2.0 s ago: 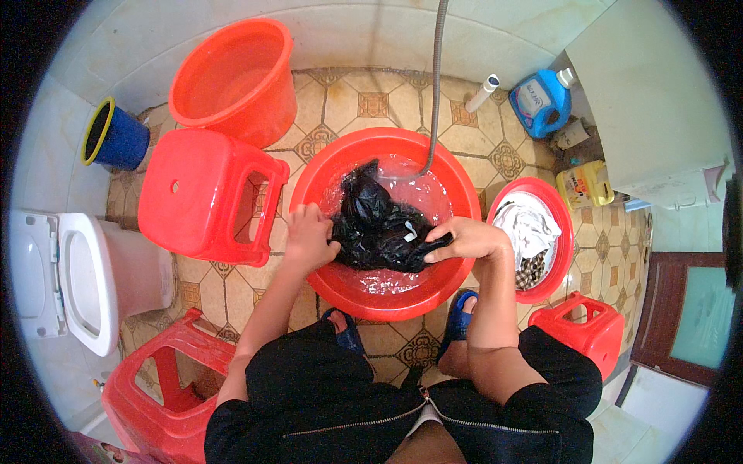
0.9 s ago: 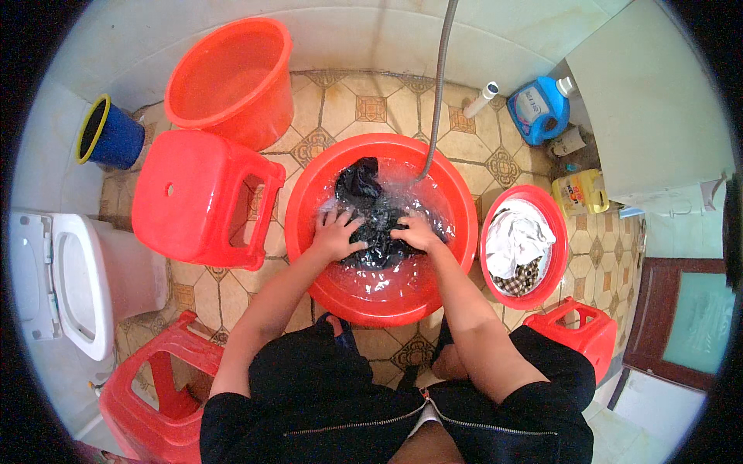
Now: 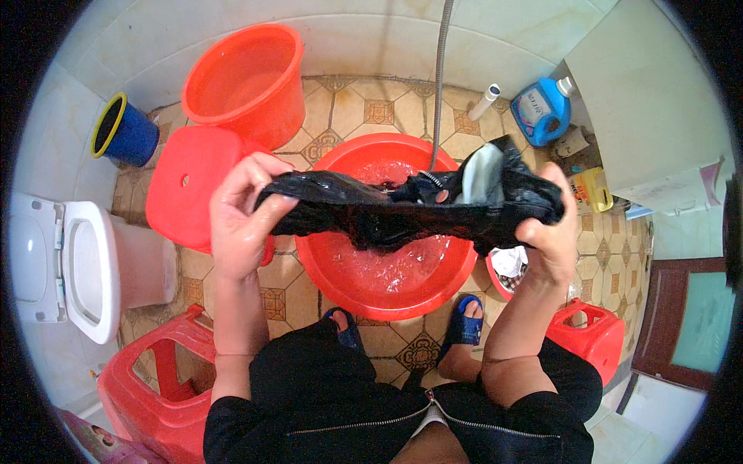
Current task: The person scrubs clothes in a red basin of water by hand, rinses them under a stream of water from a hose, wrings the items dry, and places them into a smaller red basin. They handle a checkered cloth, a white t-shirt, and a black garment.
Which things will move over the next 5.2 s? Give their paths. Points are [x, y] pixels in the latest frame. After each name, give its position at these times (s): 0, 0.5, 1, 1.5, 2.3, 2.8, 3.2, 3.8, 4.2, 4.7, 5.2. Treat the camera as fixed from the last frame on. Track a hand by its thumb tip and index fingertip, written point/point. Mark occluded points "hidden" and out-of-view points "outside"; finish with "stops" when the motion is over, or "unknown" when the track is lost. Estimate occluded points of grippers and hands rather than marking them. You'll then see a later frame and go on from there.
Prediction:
black denim garment: [401, 209] [383, 223] [382, 227] [378, 227] [379, 226] [371, 225] [382, 230] [462, 199] [398, 230] [391, 238] [405, 234]
left hand: [290, 198]/[267, 204] [345, 197]/[348, 188] [373, 248]/[377, 228] [339, 192]/[349, 199] [372, 252]/[372, 218] [387, 244]/[375, 215] [356, 227]/[349, 201] [391, 241]/[395, 212] [365, 243]/[355, 201] [380, 264]/[383, 211] [366, 260]/[382, 217]
right hand: [512, 228]/[534, 192] [421, 211]/[418, 184] [390, 245]/[391, 210] [410, 229]/[416, 211] [400, 242]/[393, 226] [385, 257]/[378, 209] [404, 232]/[406, 210] [530, 174]/[516, 177] [435, 216]/[426, 202] [412, 231]/[427, 207] [447, 207]/[438, 212]

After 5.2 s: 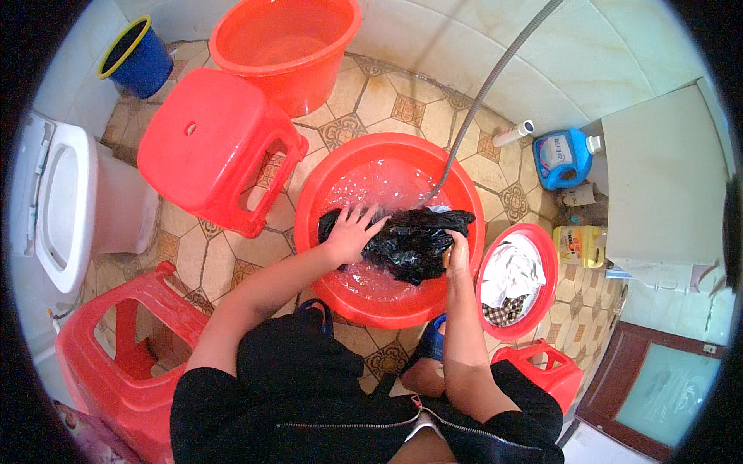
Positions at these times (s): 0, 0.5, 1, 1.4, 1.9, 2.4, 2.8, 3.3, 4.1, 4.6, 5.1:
black denim garment: [404, 241] [376, 236] [388, 233] [426, 206] [448, 193] [476, 173] [479, 170] [525, 143] [478, 75] [494, 64] [495, 15]
left hand: [358, 257]/[387, 218] [367, 284]/[388, 229] [362, 266]/[387, 211] [405, 230]/[389, 167] [426, 153]/[429, 134] [513, 136]/[503, 108] [528, 142]/[518, 105] [502, 220]/[523, 101] [473, 113]/[492, 90] [478, 99]/[491, 73] [498, 49]/[504, 31]
right hand: [451, 226]/[441, 227] [404, 249]/[415, 216] [414, 232]/[428, 215] [450, 205]/[447, 176] [501, 192]/[483, 180] [494, 221]/[505, 114] [481, 192]/[470, 149] [556, 148]/[535, 104] unknown

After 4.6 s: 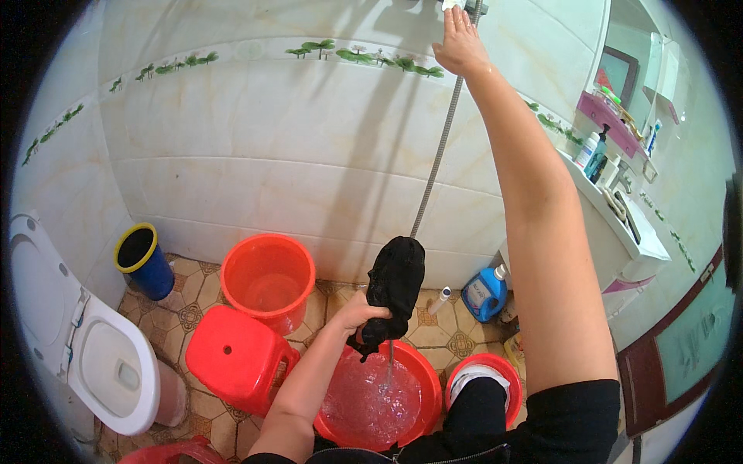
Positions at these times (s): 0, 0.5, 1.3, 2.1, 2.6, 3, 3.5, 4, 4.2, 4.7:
black denim garment: [392, 290] [381, 274] [405, 294] [415, 285] [397, 286] [394, 291] [396, 296] [424, 328] [428, 338] [414, 336]
left hand: [389, 315]/[393, 294] [387, 291]/[391, 271] [424, 320]/[413, 290] [426, 315]/[416, 283] [412, 311]/[404, 282] [412, 310]/[403, 282] [409, 313]/[407, 293] [410, 335]/[422, 320] [414, 337]/[434, 334] [430, 346]/[419, 322]
right hand: [432, 43]/[447, 11] [382, 258]/[396, 210] [398, 343]/[392, 330] [402, 350]/[393, 317] [387, 346]/[404, 298] [387, 342]/[401, 303] [389, 354]/[396, 306] [466, 290]/[424, 280] [451, 297]/[425, 287] [415, 320]/[429, 290]

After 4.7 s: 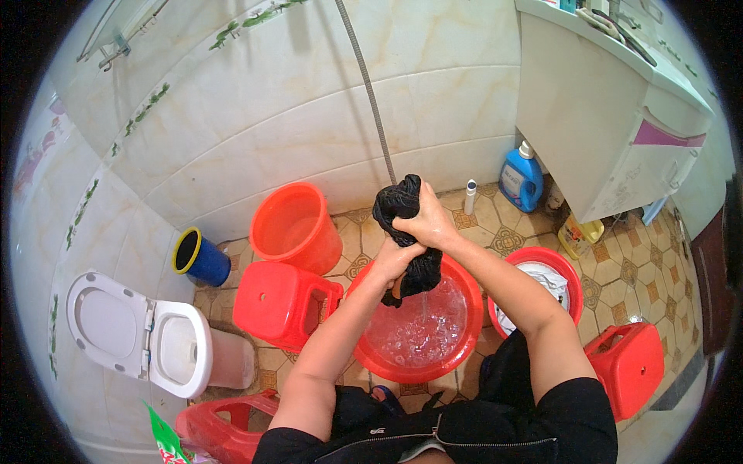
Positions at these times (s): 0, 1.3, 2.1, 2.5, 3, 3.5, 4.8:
black denim garment: [406, 238] [344, 215] [330, 225] [335, 218] [347, 207] [333, 232] [341, 235]
left hand: [426, 246]/[416, 222] [333, 209]/[355, 198] [323, 222]/[332, 202] [328, 216]/[340, 197] [330, 215]/[339, 194] [328, 229]/[337, 206] [339, 229]/[350, 215]
right hand: [396, 219]/[407, 184] [418, 267]/[417, 273] [404, 249]/[409, 219] [409, 253]/[400, 246] [426, 308]/[422, 305] [420, 279]/[417, 274] [422, 336]/[417, 335]

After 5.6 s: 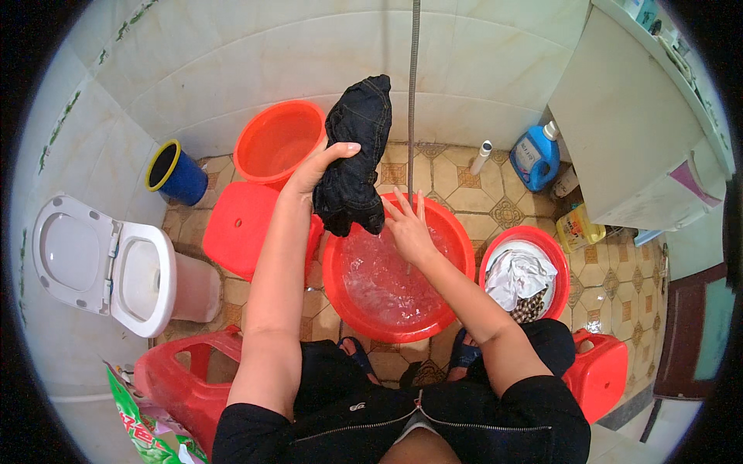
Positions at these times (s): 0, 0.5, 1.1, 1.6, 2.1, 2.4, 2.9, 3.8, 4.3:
black denim garment: [354, 158] [357, 159] [395, 180] [432, 206] [432, 212] [423, 212] [421, 218] [384, 142] [396, 148]
left hand: [356, 147]/[365, 139] [361, 148]/[364, 131] [385, 167]/[411, 172] [436, 214]/[451, 192] [456, 222]/[450, 190] [458, 213]/[444, 176] [453, 206]/[438, 176] [412, 136]/[411, 134] [420, 137]/[412, 126]
right hand: [392, 229]/[391, 226] [414, 182]/[404, 178] [451, 132]/[428, 121] [457, 136]/[443, 133] [416, 161]/[417, 145] [411, 168]/[406, 153] [409, 168]/[405, 157] [389, 205]/[387, 163] [396, 196]/[392, 178]

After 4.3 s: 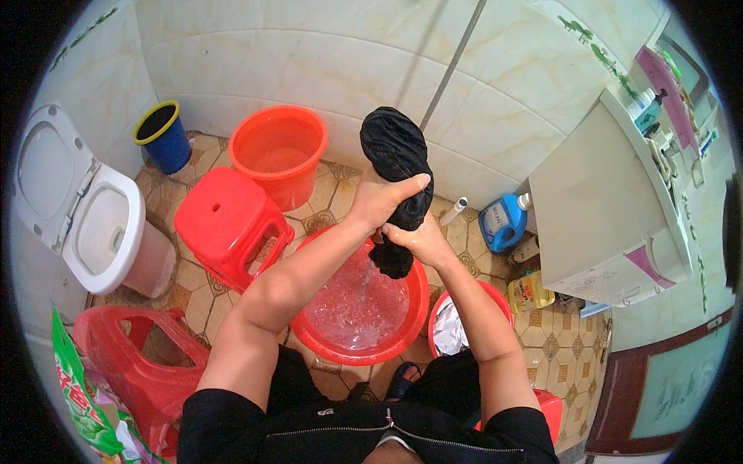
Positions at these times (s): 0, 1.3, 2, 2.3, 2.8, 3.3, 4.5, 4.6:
black denim garment: [398, 183] [393, 171] [426, 180] [400, 220] [428, 220] [464, 261] [425, 278] [422, 279]
left hand: [423, 180]/[417, 168] [423, 184]/[404, 162] [388, 169]/[416, 164] [404, 173]/[421, 221] [424, 192]/[446, 195] [454, 235]/[473, 242] [446, 277]/[425, 257] [445, 278]/[424, 257]
right hand: [386, 225]/[385, 209] [377, 232]/[405, 177] [416, 233]/[413, 206] [434, 258]/[413, 213] [457, 205]/[464, 173] [496, 197]/[466, 178] [399, 250]/[404, 237] [398, 250]/[403, 238]

